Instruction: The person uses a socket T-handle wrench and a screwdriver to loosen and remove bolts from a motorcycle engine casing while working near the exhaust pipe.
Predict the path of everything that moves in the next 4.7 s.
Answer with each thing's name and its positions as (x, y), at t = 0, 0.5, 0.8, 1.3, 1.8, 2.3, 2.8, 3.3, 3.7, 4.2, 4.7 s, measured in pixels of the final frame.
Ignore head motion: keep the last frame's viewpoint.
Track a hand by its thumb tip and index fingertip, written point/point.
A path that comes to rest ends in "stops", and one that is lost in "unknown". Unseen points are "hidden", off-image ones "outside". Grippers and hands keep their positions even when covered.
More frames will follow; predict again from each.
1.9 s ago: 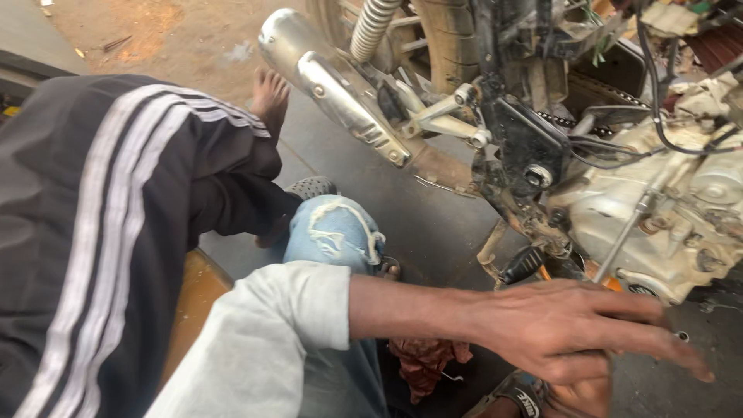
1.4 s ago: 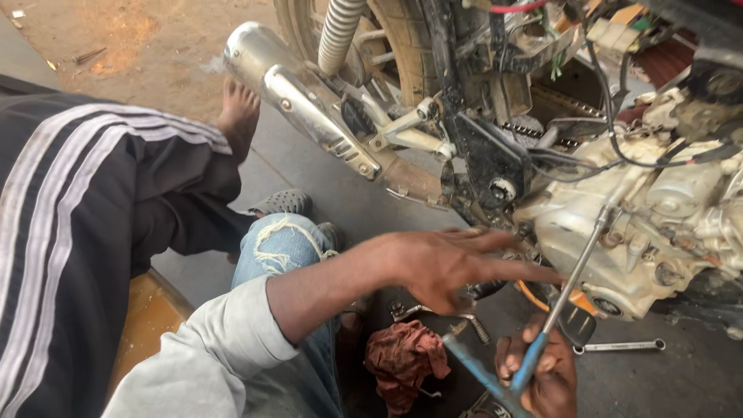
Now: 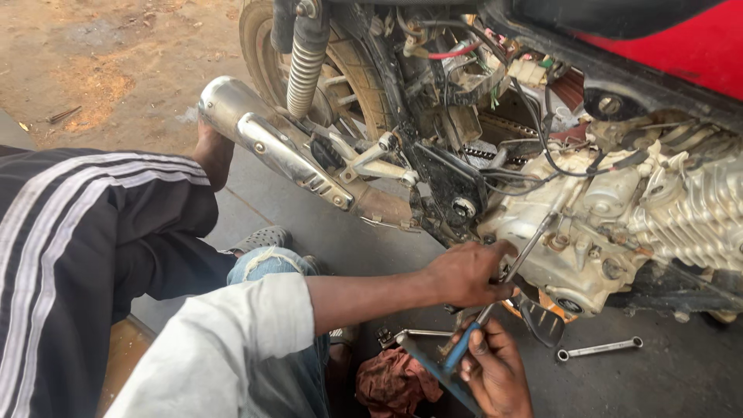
left hand: (511, 295)/(510, 259) (508, 303)/(477, 299) (508, 308)/(480, 304) (506, 307)/(481, 300) (505, 306)/(483, 304) (510, 304)/(487, 297) (511, 302)/(482, 297) (500, 297)/(489, 294) (501, 297)/(491, 293) (510, 292)/(480, 291) (510, 292)/(481, 284)

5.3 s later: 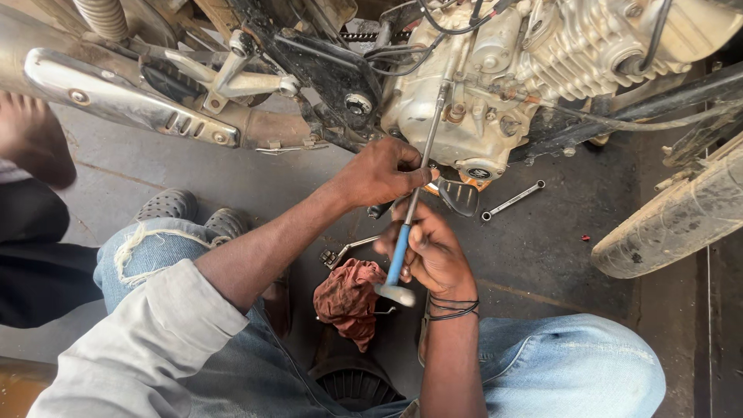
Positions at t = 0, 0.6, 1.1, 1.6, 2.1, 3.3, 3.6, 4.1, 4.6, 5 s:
left hand: (432, 175)/(408, 187) (430, 175)/(409, 185) (437, 178)/(419, 182) (429, 174)/(420, 175) (434, 174)/(417, 179) (427, 170)/(410, 177) (424, 169)/(409, 176) (427, 169)/(406, 180) (425, 169)/(415, 173) (422, 169)/(408, 174)
right hand: (421, 230)/(399, 217) (421, 235)/(393, 210) (426, 239)/(402, 224) (432, 238)/(406, 225) (419, 240)/(403, 226) (403, 242)/(388, 224) (401, 243)/(383, 213) (405, 246)/(385, 206) (410, 244)/(382, 201) (402, 242)/(385, 224)

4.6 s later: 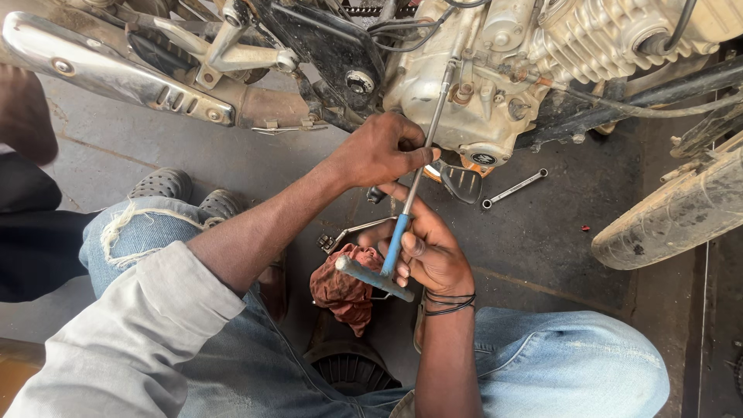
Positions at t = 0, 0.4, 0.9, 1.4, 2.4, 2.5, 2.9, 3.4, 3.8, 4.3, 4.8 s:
blue T-handle socket wrench: (417, 180) (412, 178) (413, 179) (415, 178) (397, 177) (399, 178) (400, 181) (380, 178) (372, 174) (366, 176) (374, 177)
left hand: (429, 157)/(417, 161) (425, 157)/(410, 162) (424, 156)/(411, 160) (425, 155)/(414, 160) (423, 147)/(409, 159) (420, 147)/(407, 161) (414, 154)/(402, 166) (393, 142)/(380, 152) (386, 137)/(372, 144) stops
right hand: (412, 235)/(383, 190) (404, 233)/(386, 214) (403, 236)/(383, 207) (397, 233)/(384, 223) (409, 230)/(397, 220) (404, 226)/(392, 205) (385, 224)/(368, 203) (380, 201)/(353, 189) (367, 222)/(347, 198) (324, 257)/(319, 226) (345, 231)/(336, 234)

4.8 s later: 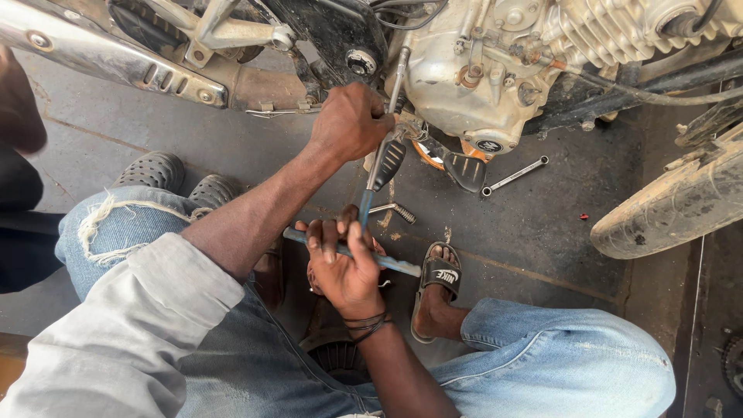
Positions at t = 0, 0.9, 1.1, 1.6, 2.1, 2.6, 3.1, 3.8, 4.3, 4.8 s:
blue T-handle socket wrench: (376, 165) (377, 160) (381, 160) (379, 160) (376, 160) (376, 160) (376, 159) (370, 151) (375, 149) (379, 153)
left hand: (390, 120)/(373, 126) (422, 282)/(428, 262) (423, 280)/(425, 261) (433, 302)/(403, 271) (414, 283)/(400, 271) (427, 297)/(394, 270) (393, 293)/(384, 275) (367, 232)/(341, 244) (309, 201)/(312, 197) (327, 182)/(306, 167)
right hand: (346, 221)/(337, 225) (333, 220)/(330, 217) (329, 213)/(327, 221) (325, 208)/(323, 221) (323, 208)/(316, 215) (317, 212)/(311, 220) (302, 205)/(300, 220) (317, 243)/(322, 224) (377, 219)/(347, 181) (380, 200)/(359, 190)

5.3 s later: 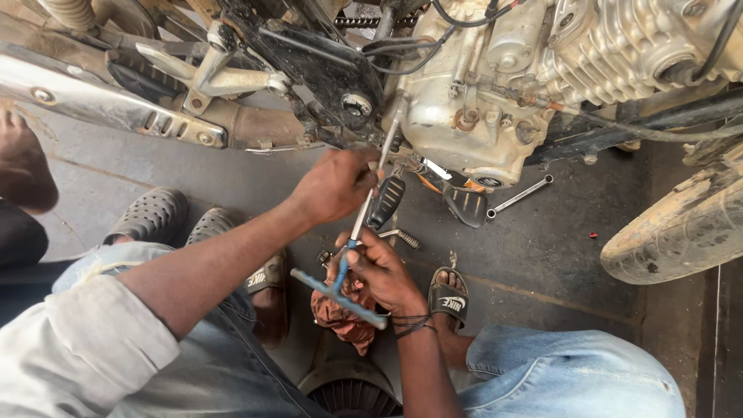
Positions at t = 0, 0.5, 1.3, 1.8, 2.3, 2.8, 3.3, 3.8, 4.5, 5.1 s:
left hand: (378, 172)/(377, 159) (379, 176)/(375, 164) (381, 177)/(378, 161) (380, 177)/(375, 157) (376, 175)/(375, 153) (382, 175)/(372, 170) (380, 178)/(374, 153) (381, 178)/(382, 141) (378, 183)/(377, 146) (377, 180)/(376, 137)
right hand: (347, 253)/(336, 244) (357, 252)/(339, 241) (358, 253)/(336, 242) (359, 254)/(337, 244) (357, 251)/(338, 244) (351, 252)/(340, 244) (349, 251)/(337, 242) (348, 251)/(342, 237) (357, 253)/(337, 225) (365, 257)/(341, 227)

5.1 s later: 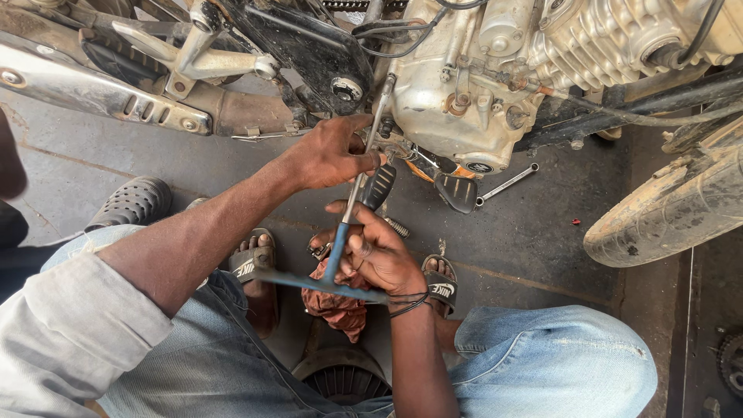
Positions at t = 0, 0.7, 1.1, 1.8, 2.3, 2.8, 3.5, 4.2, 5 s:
left hand: (370, 162)/(368, 121) (375, 154)/(368, 118) (371, 155)/(367, 124) (351, 177)/(351, 162) (343, 176)/(343, 160) (352, 177)/(345, 159) (356, 171)/(351, 140) (374, 297)/(362, 278) (371, 297)/(366, 279)
right hand: (360, 237)/(335, 210) (351, 241)/(334, 212) (342, 239)/(331, 219) (330, 227)/(322, 212) (328, 227)/(317, 208) (346, 220)/(319, 196) (303, 272)/(294, 240) (295, 231)/(298, 233) (294, 224)/(293, 227)

